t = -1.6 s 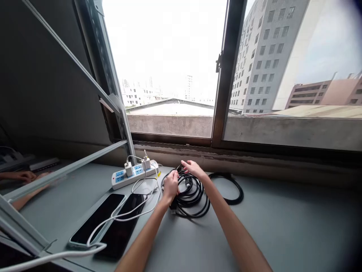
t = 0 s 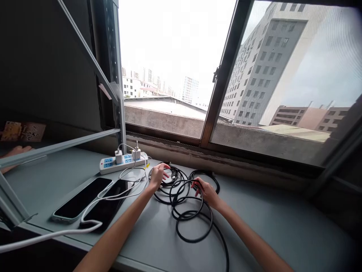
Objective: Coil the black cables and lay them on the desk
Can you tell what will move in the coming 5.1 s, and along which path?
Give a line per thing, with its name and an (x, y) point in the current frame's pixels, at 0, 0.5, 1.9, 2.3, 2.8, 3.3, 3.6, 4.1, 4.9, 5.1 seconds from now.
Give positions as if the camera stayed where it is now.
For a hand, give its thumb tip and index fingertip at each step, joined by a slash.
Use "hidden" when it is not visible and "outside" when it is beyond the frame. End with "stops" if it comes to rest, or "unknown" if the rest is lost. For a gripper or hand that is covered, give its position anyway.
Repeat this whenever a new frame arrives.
black HDMI cable: (194, 213) (199, 218) (212, 219) (212, 217) (215, 214) (195, 192) (203, 191) (231, 167) (245, 158) (255, 166)
left hand: (164, 165)/(169, 169) (175, 172)/(173, 176) (180, 179)/(174, 177) (183, 178)/(182, 174) (211, 197)/(206, 200) (187, 171)/(178, 188) (206, 172)/(202, 181) (220, 130)/(219, 152) (187, 122)/(180, 138) (176, 122)/(179, 143)
right hand: (195, 182)/(193, 187) (205, 189)/(204, 194) (211, 199)/(218, 198) (210, 198)/(207, 189) (217, 197)/(212, 187) (223, 194)/(215, 194) (222, 184)/(216, 167) (241, 154)/(233, 151) (291, 142)/(282, 148) (309, 145)/(291, 151)

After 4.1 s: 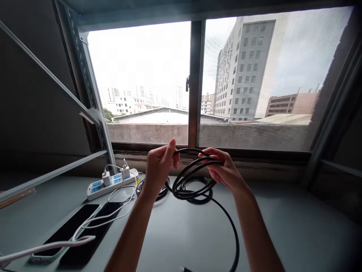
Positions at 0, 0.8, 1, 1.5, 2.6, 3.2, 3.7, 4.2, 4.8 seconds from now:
black HDMI cable: (193, 175) (208, 163) (214, 171) (210, 194) (203, 174) (216, 164) (209, 184) (210, 186) (215, 166)
left hand: (177, 142)/(180, 163) (153, 138)/(148, 154) (139, 141)/(149, 159) (205, 185)/(191, 185) (158, 139)/(151, 154) (112, 146)/(121, 159) (195, 150)/(197, 154) (207, 160)/(208, 152) (173, 141)/(177, 148)
right hand: (202, 161)/(199, 157) (246, 141)/(243, 147) (254, 143)/(249, 149) (201, 157)/(206, 159) (221, 159)/(218, 156) (288, 152)/(281, 158) (226, 146)/(219, 154) (220, 144)/(217, 151) (286, 158)/(289, 164)

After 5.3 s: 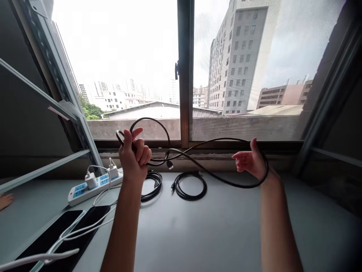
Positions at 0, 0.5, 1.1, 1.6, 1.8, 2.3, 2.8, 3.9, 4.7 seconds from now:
black HDMI cable: (187, 153) (168, 160) (153, 155) (169, 141) (176, 132) (187, 167) (176, 171) (207, 173) (190, 175)
left hand: (124, 130)/(142, 131) (113, 133)/(127, 140) (97, 134)/(118, 155) (88, 130)/(108, 155) (82, 126)/(106, 153) (116, 129)/(120, 161) (100, 132)/(110, 186) (152, 145)/(150, 168) (188, 148)/(183, 158)
right hand: (252, 138)/(231, 158) (216, 176)/(215, 174) (217, 140)/(207, 154) (267, 130)/(260, 126) (296, 130)/(294, 127) (246, 130)/(241, 147) (229, 134)/(212, 139) (239, 140)/(224, 126) (177, 166)/(183, 166)

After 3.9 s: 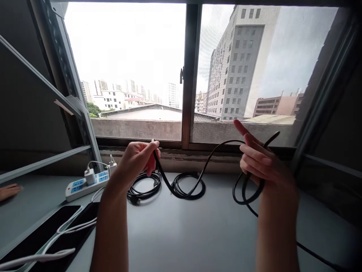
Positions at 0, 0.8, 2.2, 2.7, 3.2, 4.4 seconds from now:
black HDMI cable: (212, 166) (196, 169) (196, 173) (196, 188) (208, 165) (200, 155)
left hand: (162, 140)/(159, 160) (194, 144)/(189, 154) (199, 172)/(199, 128) (185, 153)/(178, 160) (194, 145)/(184, 161) (190, 148)/(189, 150)
right hand: (242, 137)/(228, 125) (184, 160)/(188, 161) (196, 190)/(194, 211) (203, 176)/(187, 167) (217, 142)/(225, 151) (214, 137)/(211, 126)

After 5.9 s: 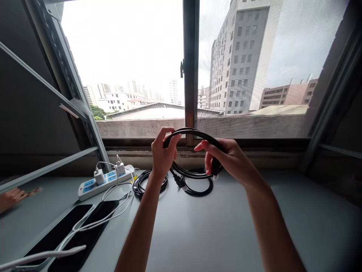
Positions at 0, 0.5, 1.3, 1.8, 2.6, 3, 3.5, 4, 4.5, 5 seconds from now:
black HDMI cable: (192, 153) (192, 162) (193, 154) (195, 158) (197, 170) (198, 180) stops
left hand: (179, 134)/(176, 136) (187, 137)/(179, 149) (183, 131)/(173, 148) (192, 138)/(179, 150) (186, 167)/(183, 164) (188, 176)/(183, 173) (176, 147)/(173, 152) (166, 228)/(163, 247) (164, 247)/(161, 264) (165, 249)/(162, 267)
right hand: (202, 143)/(198, 152) (203, 138)/(199, 138) (208, 141)/(201, 125) (207, 142)/(201, 130) (206, 166)/(205, 164) (205, 172)/(206, 170) (219, 149)/(217, 147) (230, 175)/(227, 174) (258, 241)/(249, 234) (257, 237)/(249, 221)

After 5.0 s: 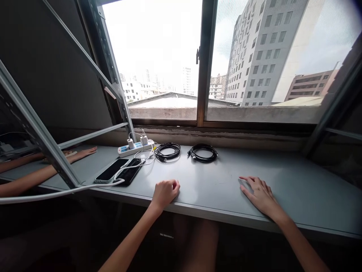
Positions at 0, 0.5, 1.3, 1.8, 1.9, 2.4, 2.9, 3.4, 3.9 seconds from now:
left hand: (177, 183)/(175, 192) (177, 183)/(175, 193) (177, 183)/(173, 193) (177, 183)/(175, 193) (177, 183)/(175, 193) (176, 182)/(174, 193) (178, 185)/(175, 196) (183, 153)/(178, 151) (174, 145)/(173, 148)
right hand: (244, 186)/(241, 180) (249, 185)/(254, 178) (248, 185)/(250, 181) (248, 185)/(250, 180) (248, 185)/(250, 180) (248, 185)/(248, 180) (249, 186)/(250, 182) stops

